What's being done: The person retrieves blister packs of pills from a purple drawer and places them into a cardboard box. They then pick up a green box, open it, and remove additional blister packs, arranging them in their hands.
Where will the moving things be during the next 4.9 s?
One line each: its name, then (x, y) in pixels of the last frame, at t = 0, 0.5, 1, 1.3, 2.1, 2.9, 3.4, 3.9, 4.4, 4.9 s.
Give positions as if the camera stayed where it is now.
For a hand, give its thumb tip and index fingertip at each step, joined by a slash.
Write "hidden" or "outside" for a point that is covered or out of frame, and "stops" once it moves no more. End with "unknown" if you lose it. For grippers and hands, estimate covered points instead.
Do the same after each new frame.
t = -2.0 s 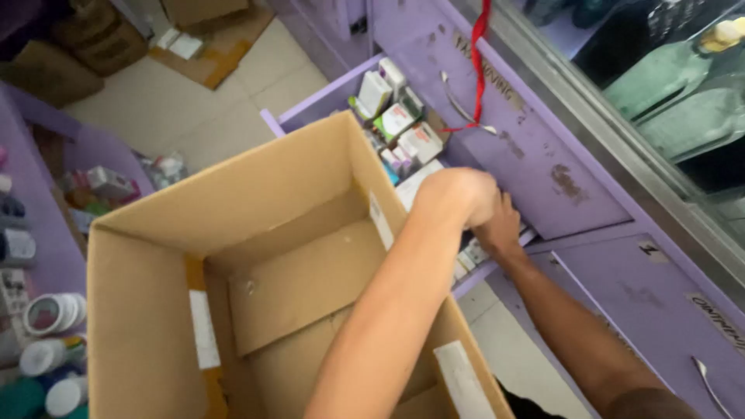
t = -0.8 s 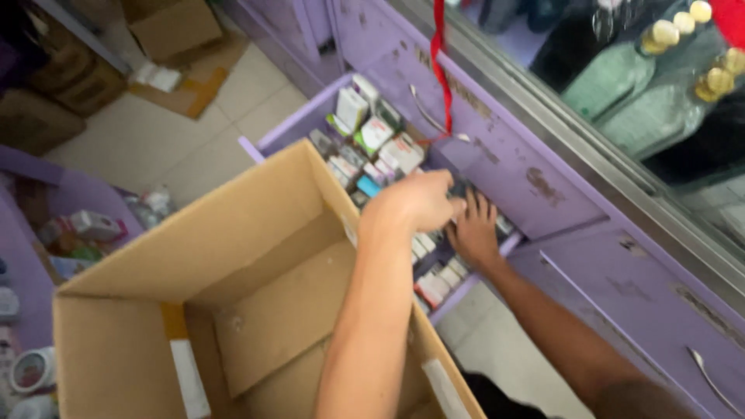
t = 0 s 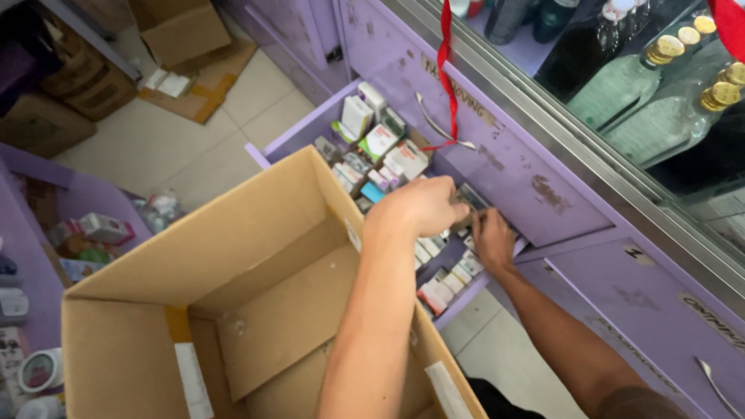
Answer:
small green and white medicine box: hidden hidden hidden hidden hidden (435, 229) (428, 196) (229, 375) outside outside
bunch of silver foil blister packs: hidden hidden hidden hidden hidden (452, 214) (458, 180) (201, 318) outside outside
left hand: (464, 213)/(450, 197) (464, 211)/(450, 196) (461, 210)/(445, 202) (465, 210)/(449, 198) (465, 210)/(448, 199) (447, 206)/(433, 189) (458, 110)/(458, 93) (205, 388)/(150, 268) outside outside
right hand: (474, 216)/(482, 215) (459, 220)/(461, 216) (445, 233)/(454, 232) (454, 225)/(461, 227) (440, 240)/(456, 213) (460, 224)/(466, 207) (469, 198)/(466, 172) (263, 320)/(227, 244) outside outside

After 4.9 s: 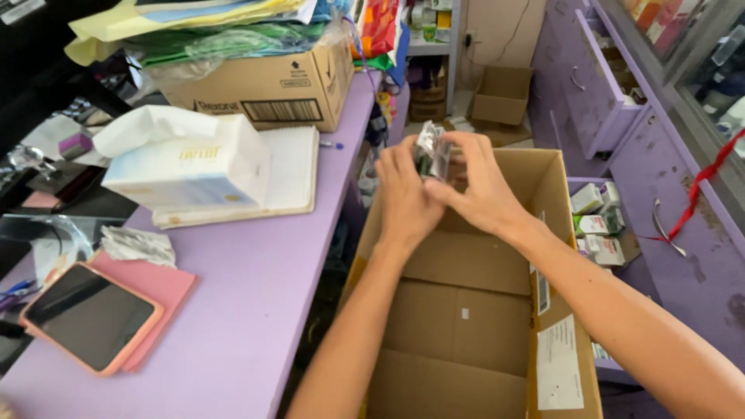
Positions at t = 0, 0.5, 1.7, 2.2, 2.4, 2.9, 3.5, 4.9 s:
small green and white medicine box: (423, 161) (487, 194) (419, 188) (439, 143) (446, 158) (461, 160) (441, 151) (465, 162)
bunch of silver foil blister packs: (434, 148) (464, 185) (424, 156) (463, 119) (468, 133) (481, 153) (475, 167) (487, 122)
left hand: (439, 177)/(413, 134) (455, 197)/(438, 139) (436, 187)/(397, 156) (451, 157)/(435, 101) (459, 150)/(462, 107) (466, 152)/(474, 122) (444, 164)/(452, 134) (459, 155)/(429, 141)
right hand: (428, 187)/(446, 136) (470, 195)/(477, 153) (433, 181)/(450, 127) (454, 153)/(484, 114) (474, 145)/(492, 124) (489, 146)/(506, 122) (475, 154)/(478, 139) (488, 140)/(489, 139)

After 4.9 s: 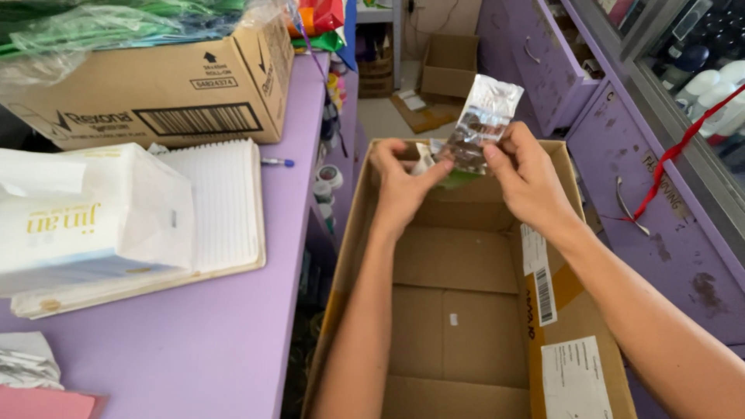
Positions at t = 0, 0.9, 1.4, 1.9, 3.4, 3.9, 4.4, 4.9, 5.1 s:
small green and white medicine box: (452, 171) (445, 184) (456, 205) (433, 242) (469, 216) (476, 210) (470, 184) (447, 189) (449, 171)
bunch of silver foil blister packs: (481, 122) (442, 114) (465, 127) (399, 149) (496, 143) (509, 139) (537, 134) (543, 140) (559, 139)
left hand: (445, 162)/(404, 145) (432, 158)/(430, 145) (448, 169)/(452, 154) (399, 184)/(422, 153) (471, 181)/(473, 159) (484, 191)/(479, 157) (477, 196)/(462, 145) (457, 192)/(448, 156) (447, 189)/(440, 165)
right hand: (487, 149)/(487, 146) (493, 146)/(499, 153) (511, 132)/(499, 132) (506, 146)/(482, 162) (487, 166)/(502, 147) (494, 160)/(501, 147) (522, 149)/(527, 143) (538, 148)/(536, 149) (556, 142)/(554, 143)

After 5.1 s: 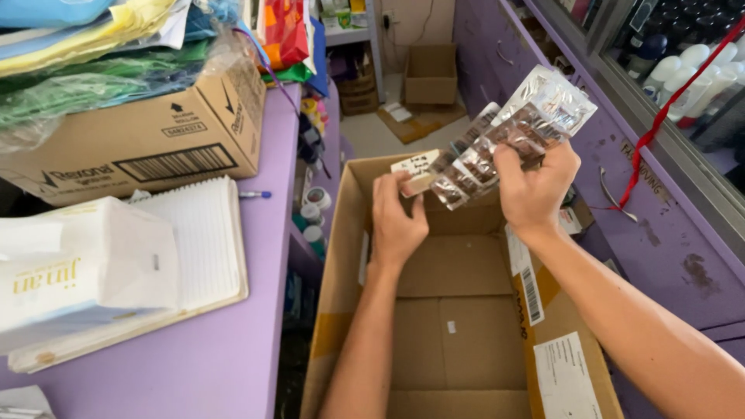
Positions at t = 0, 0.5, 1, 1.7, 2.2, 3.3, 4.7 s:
small green and white medicine box: (417, 180) (433, 247) (429, 298) stops
bunch of silver foil blister packs: (510, 140) (494, 159) (483, 188) (440, 170) (408, 184) stops
left hand: (418, 198)/(407, 176) (429, 235)/(430, 217) (428, 146)/(463, 168) (439, 176)/(450, 158) (400, 189)/(407, 168) (397, 187)/(396, 162) (398, 189)/(402, 168)
right hand: (508, 143)/(506, 144) (499, 157)/(495, 155) (491, 174)/(495, 131) (456, 162)/(468, 130) (439, 171)/(447, 141) (450, 162)/(462, 137) (446, 166)/(457, 139)

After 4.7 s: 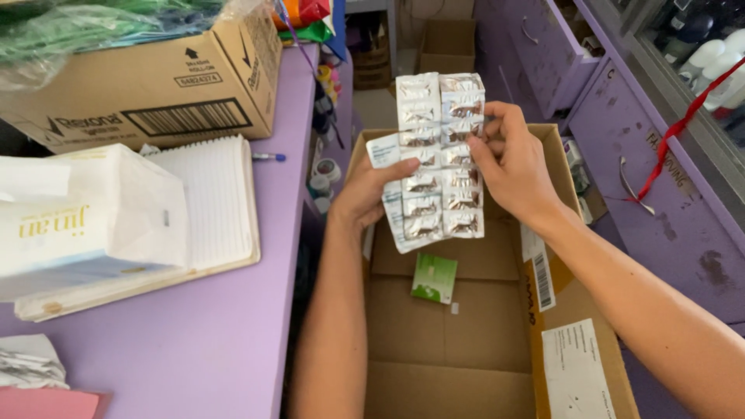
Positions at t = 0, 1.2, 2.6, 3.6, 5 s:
bunch of silver foil blister packs: (432, 161) (435, 160) (434, 168) (434, 170) (430, 179)
left hand: (417, 163)/(423, 142) (418, 162)/(423, 143) (418, 178)/(424, 146) (418, 176)/(424, 142) (411, 183)/(421, 148)
right hand: (471, 141)/(486, 113) (467, 145)/(486, 110) (464, 152)/(482, 110) (463, 154)/(478, 112) (454, 165)/(461, 105)

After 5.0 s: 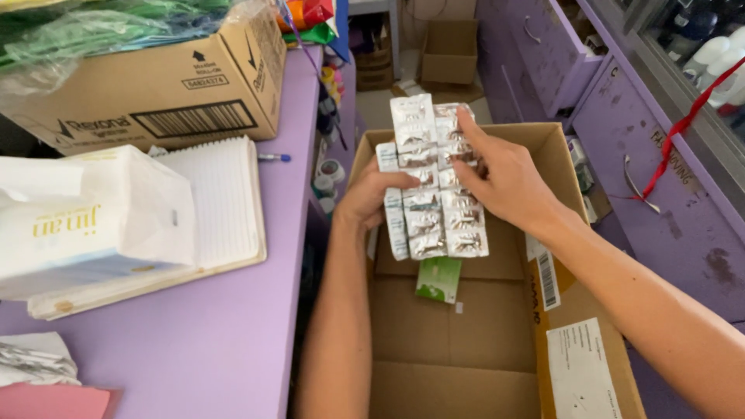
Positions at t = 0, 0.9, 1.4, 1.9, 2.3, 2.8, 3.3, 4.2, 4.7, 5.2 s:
bunch of silver foil blister packs: (432, 179) (428, 181) (428, 180) (428, 183) (422, 181) (434, 193) (428, 199) (431, 214) stops
left hand: (413, 183)/(422, 148) (409, 186)/(420, 147) (410, 187)/(421, 148) (426, 182)/(435, 157) (423, 175)/(426, 154) (438, 199)/(448, 168) (432, 200)/(451, 170) (445, 174)/(453, 166) (420, 144)/(446, 164) (415, 139)/(445, 151)
right hand: (456, 165)/(462, 105) (452, 170)/(456, 114) (452, 169)/(457, 112) (437, 179)/(451, 119) (436, 185)/(438, 118) (448, 161)/(459, 117) (452, 166)/(454, 120) (450, 173)/(440, 126) (442, 178)/(433, 131) (438, 184)/(426, 139)

